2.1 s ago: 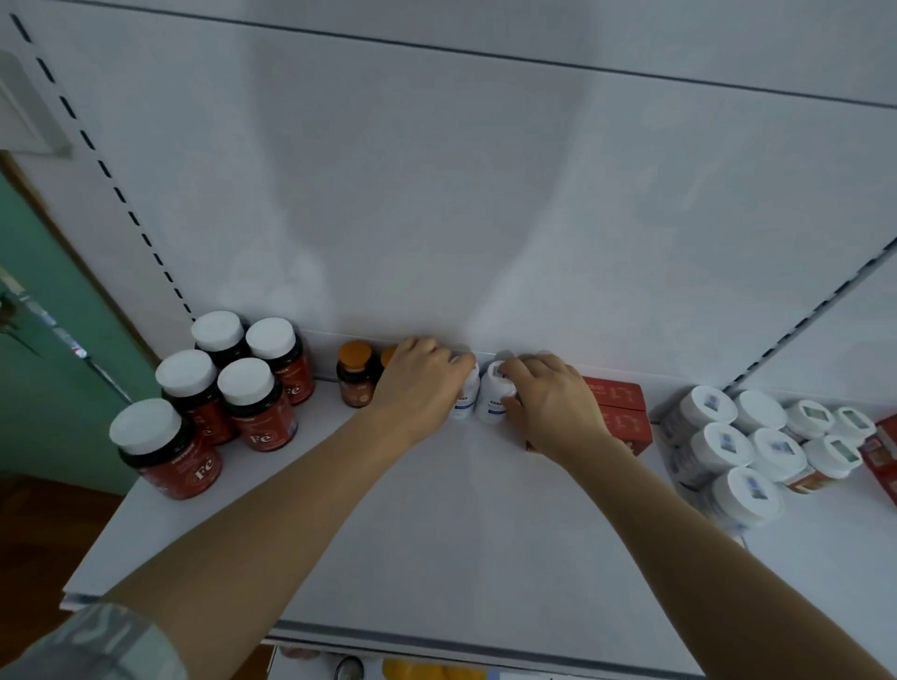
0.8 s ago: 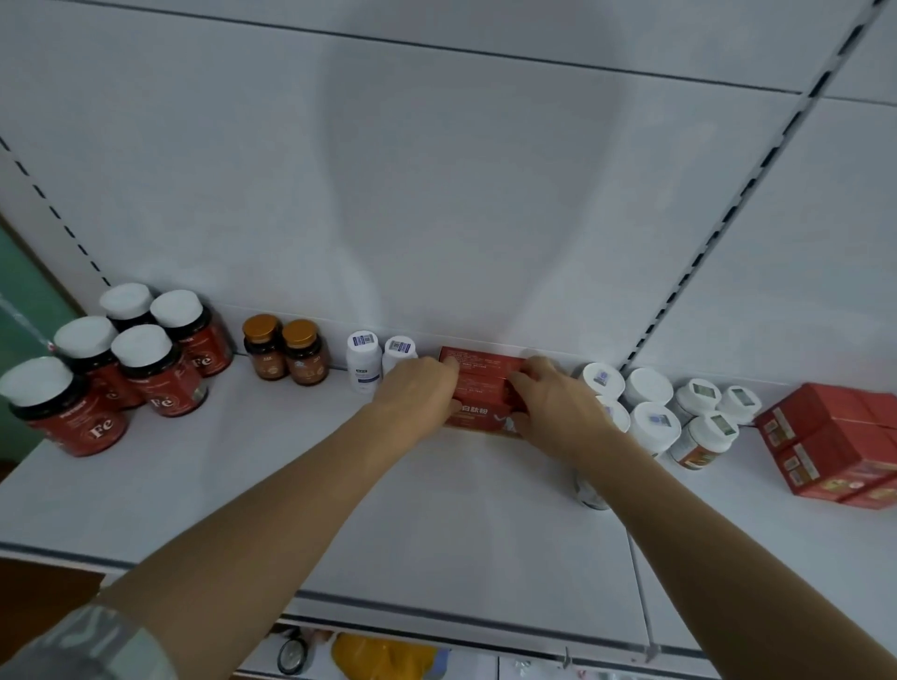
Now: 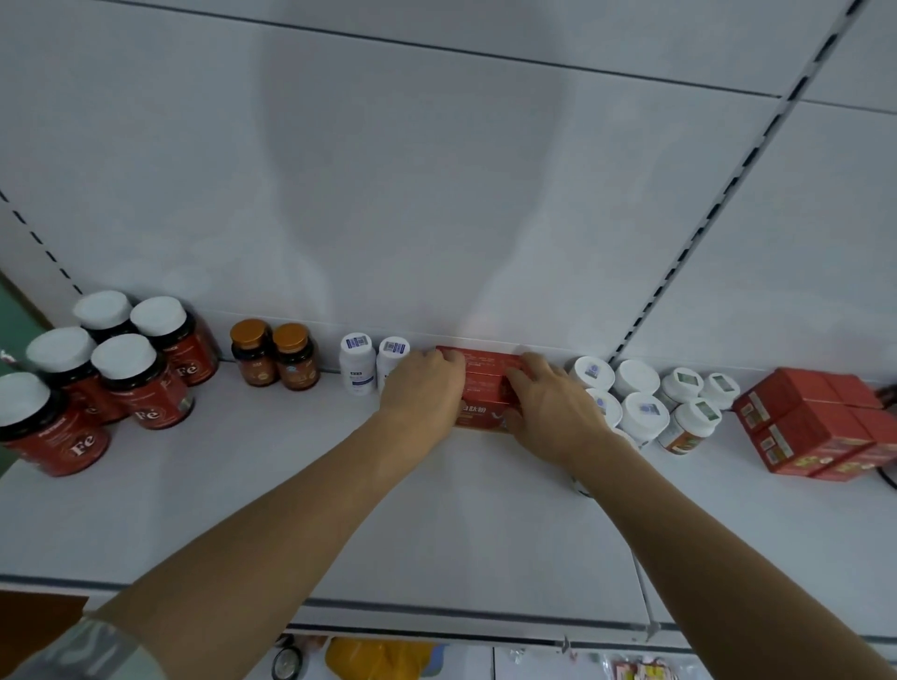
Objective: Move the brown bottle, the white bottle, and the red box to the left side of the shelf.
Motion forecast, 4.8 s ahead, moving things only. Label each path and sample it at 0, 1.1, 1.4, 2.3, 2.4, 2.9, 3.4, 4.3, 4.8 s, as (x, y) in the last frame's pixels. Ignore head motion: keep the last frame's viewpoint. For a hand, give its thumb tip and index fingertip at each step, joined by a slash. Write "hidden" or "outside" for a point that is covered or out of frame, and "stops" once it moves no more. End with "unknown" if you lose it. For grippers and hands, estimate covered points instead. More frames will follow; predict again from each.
left hand: (453, 388)/(447, 357) (606, 388)/(596, 359) (598, 386)/(583, 367) (599, 395)/(581, 377) (599, 395)/(581, 374) (656, 436)/(625, 396) (628, 470)/(601, 422) (728, 435)/(699, 388) (710, 426)/(681, 386)
right hand: (509, 410)/(509, 371) (651, 435)/(643, 392) (649, 435)/(634, 387) (643, 433)/(633, 383) (643, 433)/(633, 384) (664, 438)/(656, 406) (665, 430)/(649, 415) (754, 413)/(733, 388) (746, 402)/(729, 396)

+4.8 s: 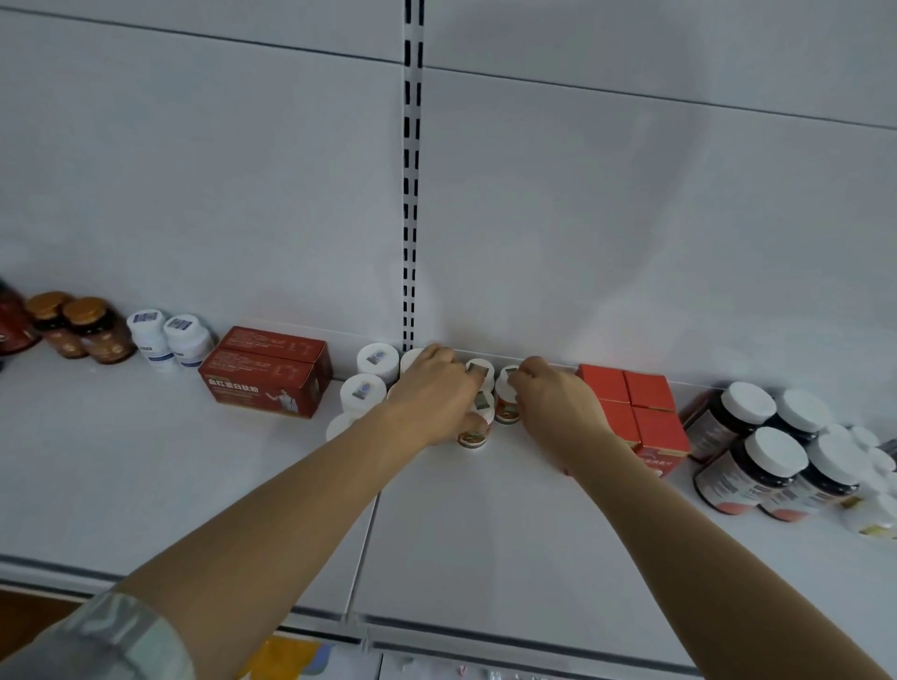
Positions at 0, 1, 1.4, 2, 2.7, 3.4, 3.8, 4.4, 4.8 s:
block of bright red boxes: (636, 415) (636, 415) (636, 415) (636, 415) (606, 421) (598, 421) (599, 421) (604, 421) (608, 421)
left hand: (485, 419)/(472, 378) (479, 422)/(476, 371) (480, 422)/(477, 371) (499, 414)/(482, 355) (619, 454)/(605, 374) (603, 441)/(600, 373) (605, 441)/(599, 367) (608, 441)/(597, 368) (636, 445)/(597, 365)
right hand: (533, 397)/(522, 390) (526, 394)/(519, 381) (527, 394)/(519, 382) (555, 396)/(559, 379) (655, 463)/(651, 390) (640, 463)/(642, 388) (638, 461)/(643, 386) (646, 455)/(646, 394) (645, 457)/(661, 392)

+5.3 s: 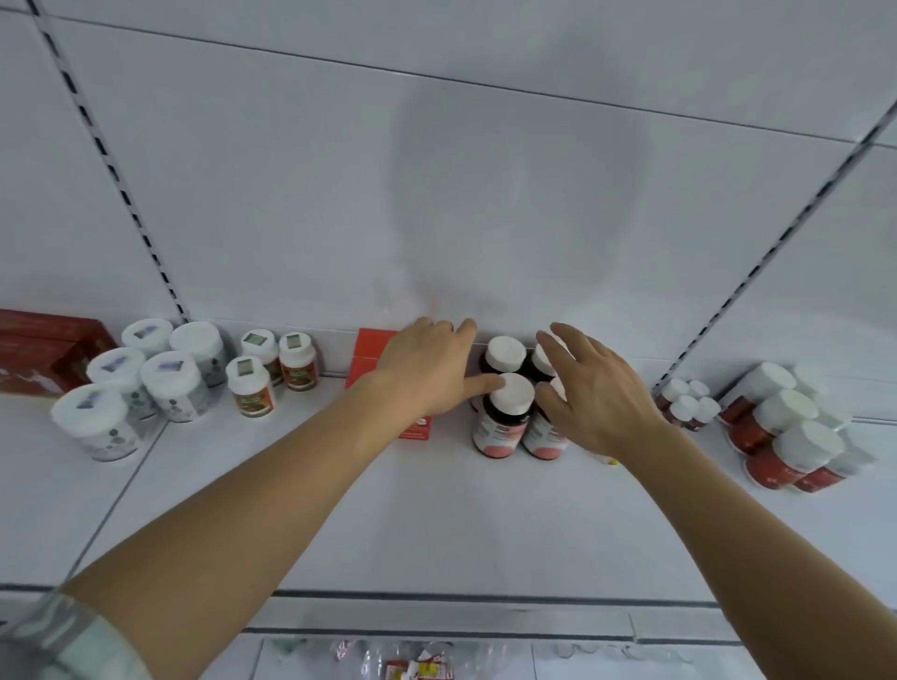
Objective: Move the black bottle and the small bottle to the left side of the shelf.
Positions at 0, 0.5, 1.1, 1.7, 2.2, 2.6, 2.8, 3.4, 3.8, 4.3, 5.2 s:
bunch of black bottles with white caps: (519, 397) (540, 400) (535, 396) stops
left hand: (504, 375)/(467, 327) (513, 423)/(508, 344) (504, 422)/(505, 341) (511, 421)/(505, 342) (551, 398)/(511, 315) (655, 420)/(637, 354) (660, 440)/(641, 375) (617, 441)/(616, 424) (612, 440)/(614, 425) (629, 443)/(616, 417) (603, 397)/(600, 385)
right hand: (541, 382)/(544, 335) (570, 437)/(563, 352) (565, 427)/(563, 353) (561, 430)/(562, 353) (577, 441)/(582, 348) (646, 459)/(658, 368) (657, 459)/(664, 378) (651, 447)/(639, 407) (651, 449)/(640, 410) (654, 450)/(648, 412) (635, 387)/(633, 385)

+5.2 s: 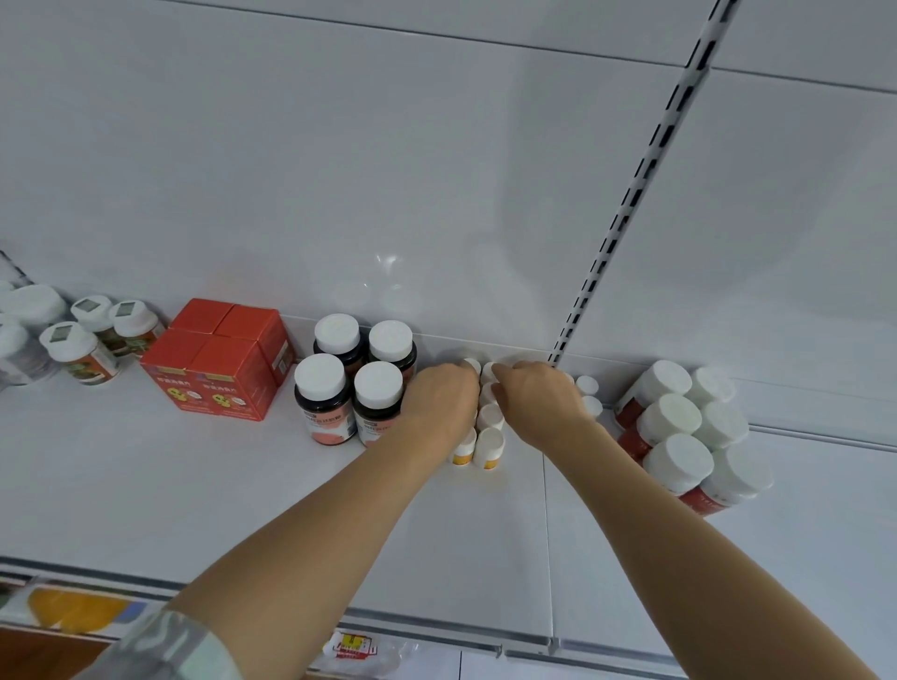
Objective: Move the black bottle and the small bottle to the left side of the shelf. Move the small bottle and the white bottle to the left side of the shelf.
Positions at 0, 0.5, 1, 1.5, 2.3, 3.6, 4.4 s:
bunch of small white bottles with yellow labels: (482, 418) (481, 419) (482, 419) (481, 428) (479, 413) (477, 414) (466, 395)
left hand: (455, 388)/(460, 374) (459, 385)/(464, 375) (464, 383)/(466, 380) (499, 378)/(484, 347) (471, 446)/(468, 387) (465, 445)/(467, 395) (536, 400)/(516, 388)
right hand: (498, 379)/(503, 376) (504, 380)/(501, 378) (500, 380)/(504, 382) (500, 387)/(506, 372) (485, 450)/(495, 382) (494, 452)/(494, 420) (587, 411)/(587, 383)

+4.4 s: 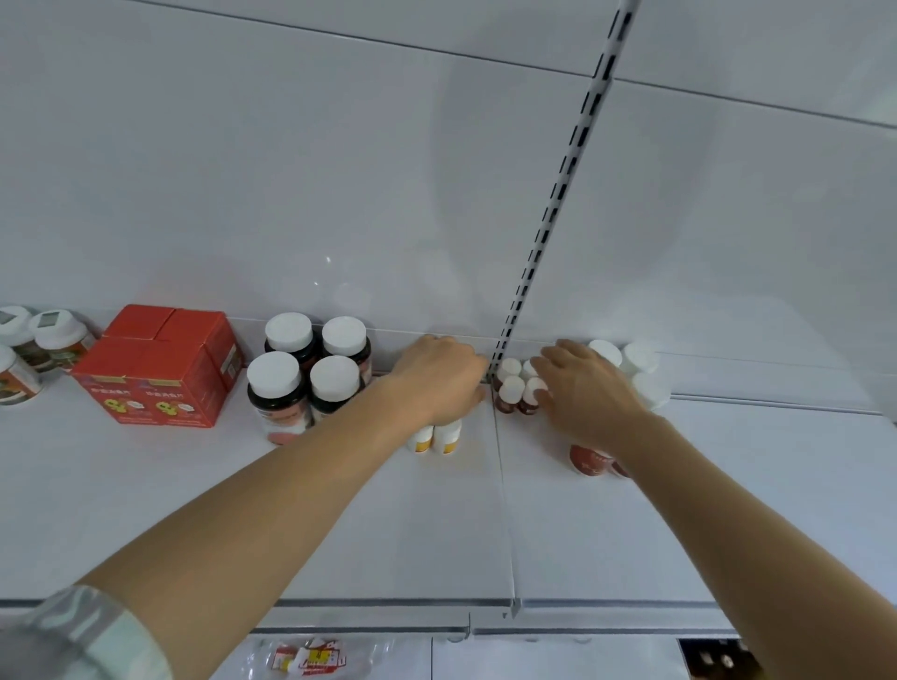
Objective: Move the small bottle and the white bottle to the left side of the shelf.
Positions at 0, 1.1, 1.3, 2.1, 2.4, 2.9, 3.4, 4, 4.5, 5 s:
bunch of small brown bottles with white caps: (520, 386) (537, 381) (536, 380) (535, 383) (558, 384) stops
bunch of white bottles with red labels: (618, 407) (618, 407) (618, 407) (618, 407) (618, 407) (642, 410) (640, 411) (655, 415) stops
left hand: (488, 382)/(469, 374) (512, 384)/(506, 365) (511, 385)/(506, 366) (516, 385)/(509, 357) (560, 354)/(540, 338) (615, 367)/(600, 341) (614, 368)/(594, 344) (633, 410)/(618, 379) (641, 417)/(614, 389) (637, 439)/(619, 402)
right hand: (534, 389)/(533, 364) (541, 376)/(552, 376) (540, 377)/(555, 379) (540, 372)/(548, 368) (600, 350)/(599, 341) (653, 380)/(643, 355) (654, 380)/(639, 359) (672, 417)/(656, 385) (674, 415)/(658, 390) (673, 436)/(667, 409)

